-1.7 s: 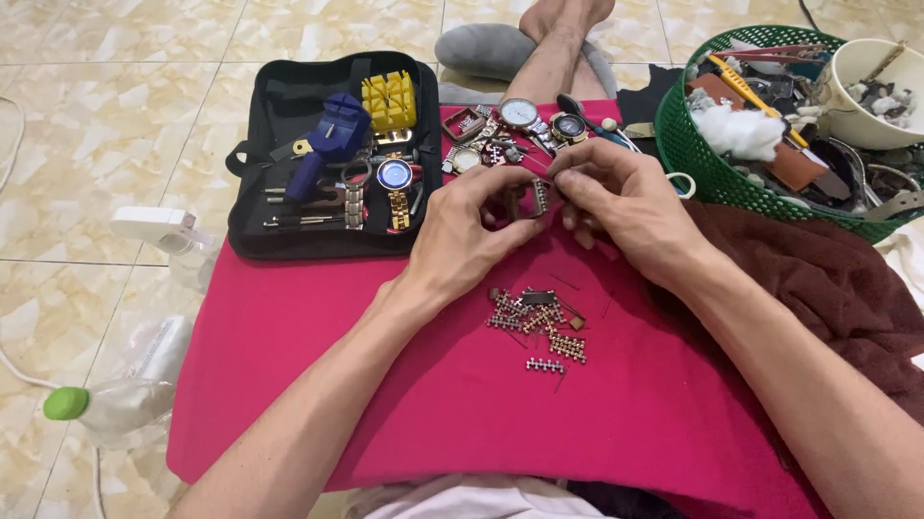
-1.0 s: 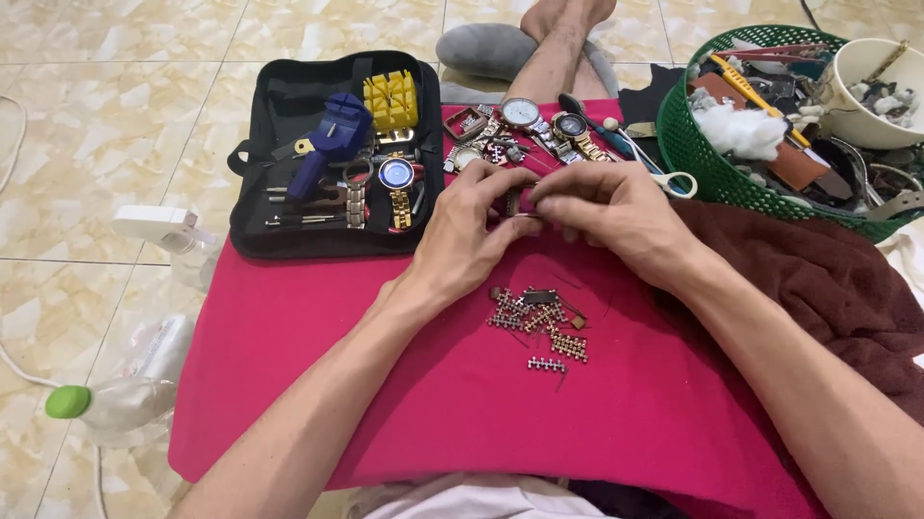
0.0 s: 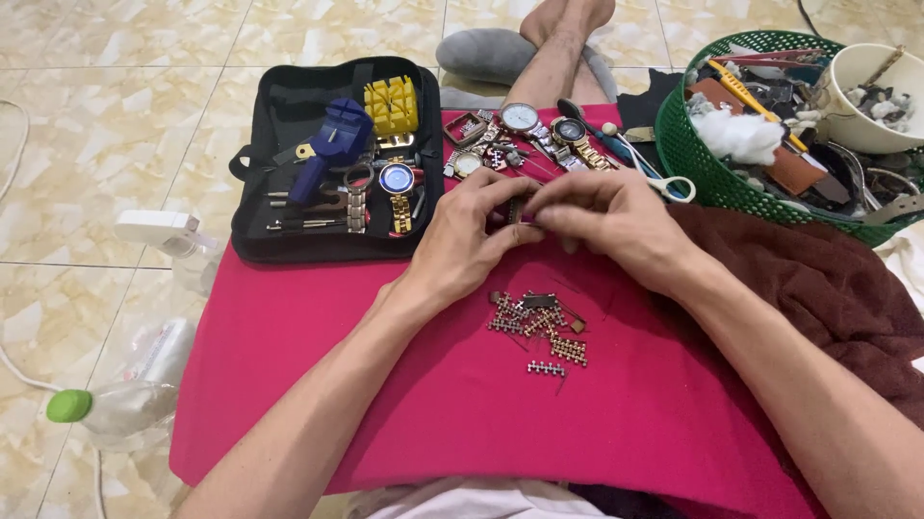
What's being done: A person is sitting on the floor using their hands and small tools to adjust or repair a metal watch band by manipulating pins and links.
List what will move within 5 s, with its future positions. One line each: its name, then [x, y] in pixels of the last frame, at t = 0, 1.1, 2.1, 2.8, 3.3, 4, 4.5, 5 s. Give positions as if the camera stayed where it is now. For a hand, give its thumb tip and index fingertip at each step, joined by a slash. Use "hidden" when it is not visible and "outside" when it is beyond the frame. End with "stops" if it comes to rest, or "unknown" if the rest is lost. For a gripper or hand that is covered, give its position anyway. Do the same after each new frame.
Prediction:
right hand: [548, 219]/[530, 205] [548, 208]/[536, 190] [553, 201]/[538, 186] [547, 220]/[529, 206] [550, 210]/[534, 194] [540, 228]/[522, 213] [541, 228]/[524, 213] [546, 212]/[528, 196]

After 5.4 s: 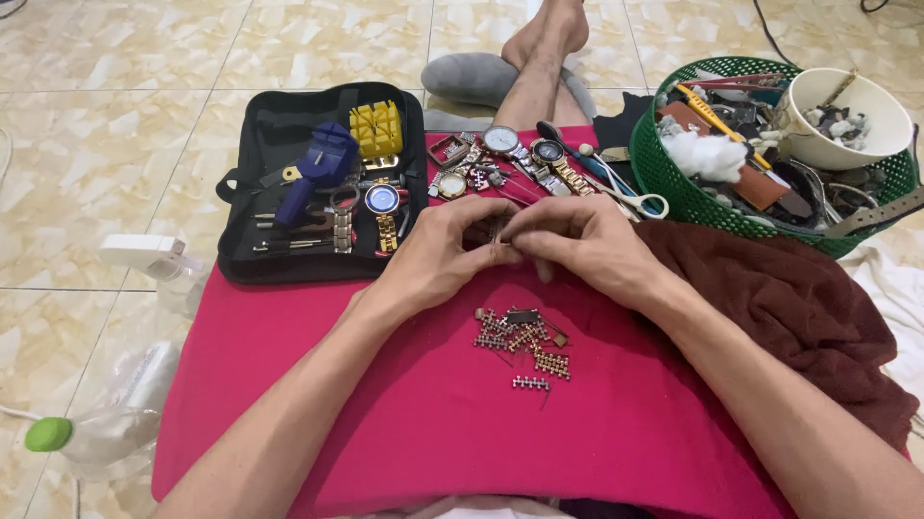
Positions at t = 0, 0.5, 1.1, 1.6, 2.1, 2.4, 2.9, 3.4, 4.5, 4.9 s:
rectangular metal watch case: [502, 235] [512, 236] [514, 235] [512, 233] [513, 225] [512, 223] [509, 217] [510, 202] [507, 221] [511, 221]
left hand: [521, 259]/[521, 216] [518, 260]/[519, 217] [519, 258]/[521, 216] [516, 260]/[519, 217] [521, 254]/[520, 211] [525, 252]/[517, 201] [518, 249]/[502, 175] [501, 227]/[511, 178] [488, 203]/[509, 193] [493, 202]/[512, 190]
right hand: [527, 240]/[509, 224] [534, 226]/[516, 213] [536, 220]/[518, 204] [537, 209]/[521, 197] [561, 190]/[547, 173] [555, 193]/[539, 179] [544, 205]/[528, 179] [543, 209]/[529, 182] [530, 224]/[517, 206] [534, 209]/[521, 188]

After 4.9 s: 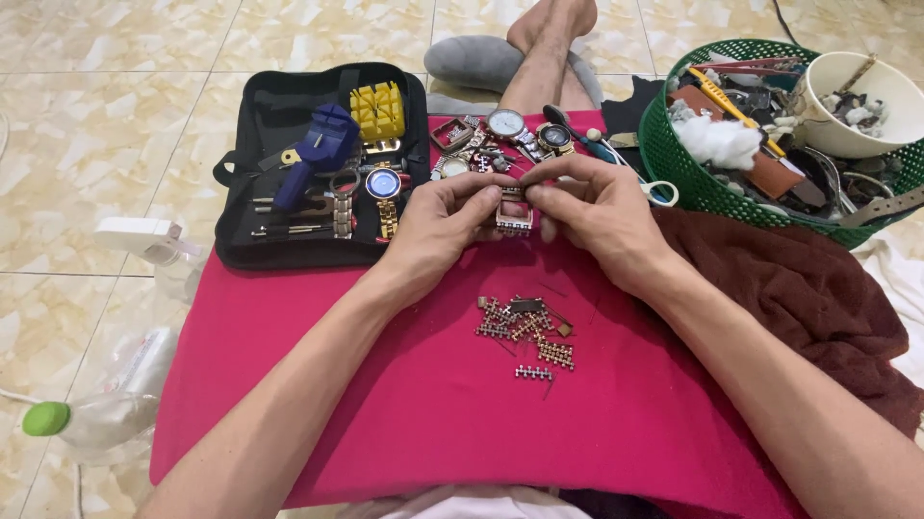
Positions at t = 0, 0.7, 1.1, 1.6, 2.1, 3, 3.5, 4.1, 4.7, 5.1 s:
right hand: [538, 196]/[525, 175] [531, 205]/[517, 187] [524, 226]/[509, 206] [525, 215]/[512, 194] [533, 207]/[518, 190] [524, 234]/[505, 216] [527, 212]/[509, 195] [543, 199]/[532, 184] [525, 226]/[537, 207] [524, 214]/[540, 197]

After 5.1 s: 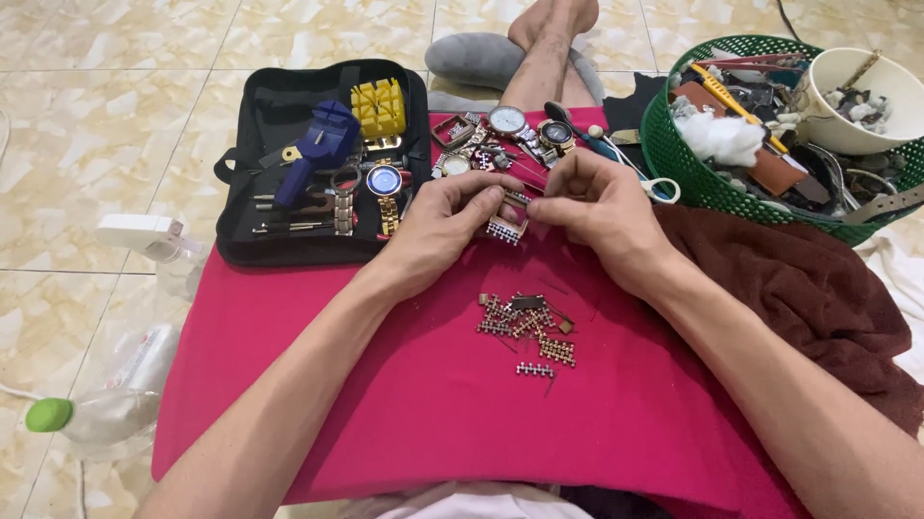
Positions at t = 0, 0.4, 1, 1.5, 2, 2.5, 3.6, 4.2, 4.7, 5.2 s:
rectangular metal watch case: [510, 215] [508, 215] [509, 215] [510, 217] [510, 221] [509, 219] [511, 206] [526, 196] [531, 206] [519, 191]
left hand: [494, 192]/[521, 184] [490, 191]/[515, 184] [492, 191]/[516, 183] [492, 193]/[516, 184] [494, 194]/[518, 186] [493, 194]/[517, 186] [492, 189]/[514, 176] [510, 196]/[500, 182] [529, 244]/[533, 187] [510, 211]/[506, 180]
right hand: [526, 211]/[543, 195] [524, 225]/[536, 207] [530, 209]/[544, 193] [535, 203]/[548, 192] [534, 215]/[547, 203] [520, 222]/[534, 210] [548, 190]/[561, 181] [552, 183]/[554, 168] [559, 177]/[559, 160] [553, 183]/[552, 164]

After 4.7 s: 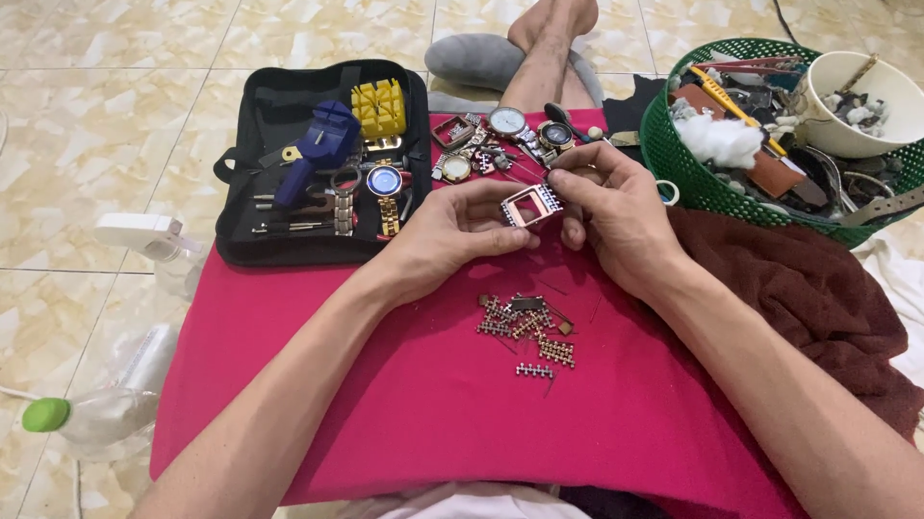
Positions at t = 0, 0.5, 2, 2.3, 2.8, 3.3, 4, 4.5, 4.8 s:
rectangular metal watch case: [530, 206] [518, 192] [520, 199] stops
left hand: [528, 244]/[532, 188] [510, 211]/[505, 180] [511, 220]/[516, 176] [510, 212]/[515, 170] [511, 212]/[510, 182] stops
right hand: [558, 177]/[558, 161] [552, 184]/[551, 164] [540, 194]/[551, 178] [541, 194]/[559, 180] [540, 198]/[564, 189] [538, 207]/[559, 198] [530, 220]/[554, 209] stops

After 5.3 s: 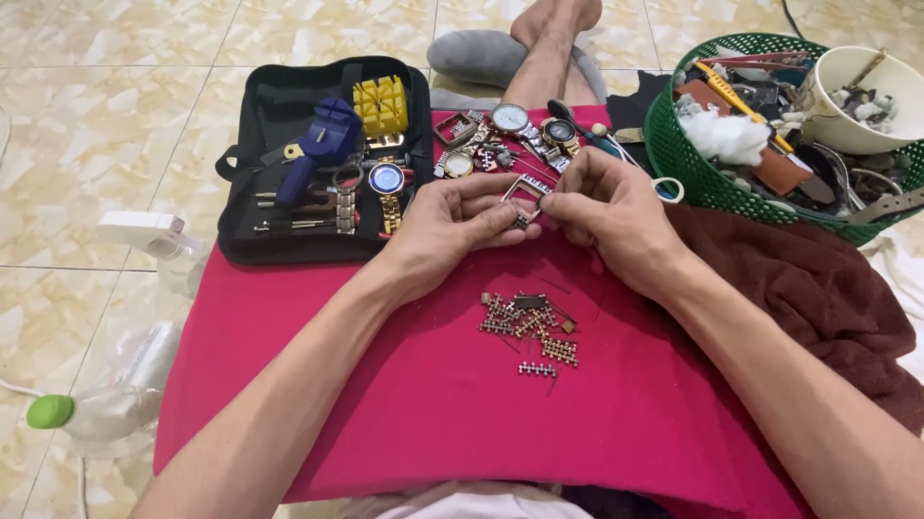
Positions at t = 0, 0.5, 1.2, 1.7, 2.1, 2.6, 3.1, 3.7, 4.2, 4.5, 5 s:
left hand: [512, 211]/[521, 176] [512, 209]/[521, 174] [515, 210]/[522, 165] [514, 209]/[505, 169] [514, 203]/[505, 186] [517, 209]/[508, 186] [514, 206]/[507, 188] stops
right hand: [546, 207]/[567, 199] [545, 208]/[570, 201] [545, 201]/[568, 197] [546, 204]/[567, 197] [542, 198]/[565, 193] [545, 204]/[562, 197] [533, 211]/[552, 204] [539, 200]/[560, 198] [546, 196]/[564, 193] [529, 218]/[549, 212] [534, 214]/[555, 206]

